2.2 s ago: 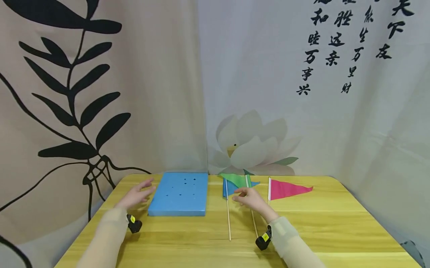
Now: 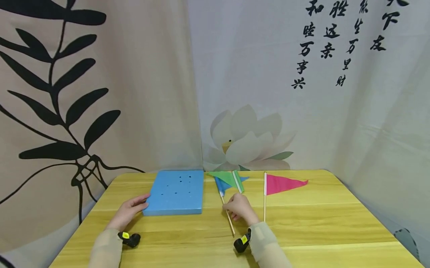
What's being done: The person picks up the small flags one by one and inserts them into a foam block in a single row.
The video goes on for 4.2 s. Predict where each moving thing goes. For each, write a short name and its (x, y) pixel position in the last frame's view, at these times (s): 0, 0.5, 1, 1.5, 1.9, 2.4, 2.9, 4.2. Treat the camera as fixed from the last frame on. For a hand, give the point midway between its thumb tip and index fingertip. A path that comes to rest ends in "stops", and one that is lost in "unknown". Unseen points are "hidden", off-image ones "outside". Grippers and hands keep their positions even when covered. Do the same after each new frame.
blue pennant flag on a stick: (222, 188) (221, 186) (220, 187) (219, 187) (219, 187) (219, 188) (219, 186) (237, 141)
right hand: (222, 210) (223, 204) (221, 211) (223, 209) (223, 202) (223, 203) (222, 198) (222, 165)

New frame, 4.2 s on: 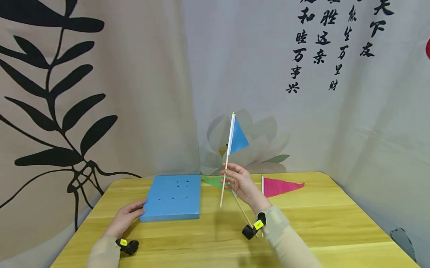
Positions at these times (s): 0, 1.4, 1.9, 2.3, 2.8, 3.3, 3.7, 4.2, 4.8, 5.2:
blue pennant flag on a stick: (234, 144) (198, 143) (190, 144) (189, 145) (189, 151) (187, 152) (183, 155) (173, 157) stops
right hand: (220, 169) (181, 166) (172, 164) (170, 165) (166, 169) (165, 170) (163, 172) (158, 180) (157, 183) (170, 177)

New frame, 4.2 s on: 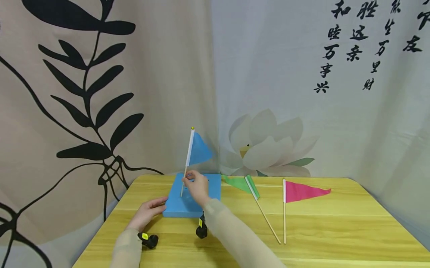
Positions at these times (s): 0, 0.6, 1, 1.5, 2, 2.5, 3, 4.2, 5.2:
green pennant flag on a stick: (248, 186) (248, 186) (248, 186) (248, 186) (248, 186) (248, 186) (248, 187) (246, 180) (276, 151)
right hand: (179, 177) (179, 180) (191, 175) (242, 182) (259, 209) (258, 215) (261, 215) (259, 201) (265, 180)

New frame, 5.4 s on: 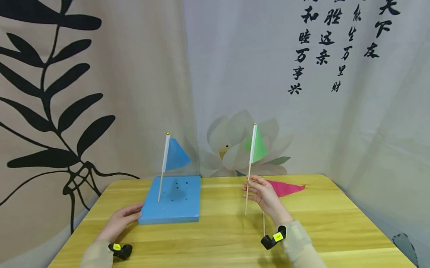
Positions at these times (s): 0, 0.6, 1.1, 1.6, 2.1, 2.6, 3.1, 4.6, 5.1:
green pennant flag on a stick: (256, 151) (251, 146) (231, 141) (217, 142) (200, 144) (193, 148) (189, 152) (194, 153) (194, 153)
right hand: (243, 179) (235, 173) (212, 167) (194, 167) (179, 172) (174, 172) (170, 179) (233, 191) (259, 205)

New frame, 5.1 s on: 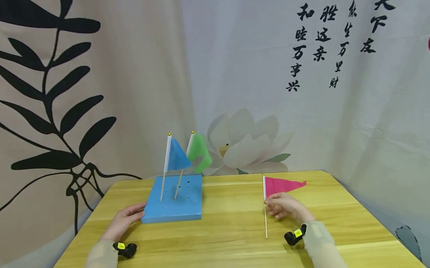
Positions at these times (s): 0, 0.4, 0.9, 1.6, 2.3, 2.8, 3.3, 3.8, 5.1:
pink pennant flag on a stick: (271, 188) (271, 188) (270, 189) (270, 186) (274, 185) (274, 180) (272, 160) (274, 141) (228, 142)
right hand: (260, 202) (261, 209) (263, 211) (267, 207) (266, 198) (264, 190) (262, 177) (256, 160) (204, 164)

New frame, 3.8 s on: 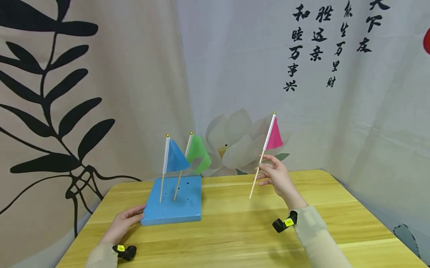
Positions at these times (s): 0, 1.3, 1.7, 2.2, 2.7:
pink pennant flag on a stick: (271, 141) (226, 142) (215, 145) (208, 147) (205, 150)
right hand: (255, 161) (203, 165) (195, 167) (190, 170) (187, 177)

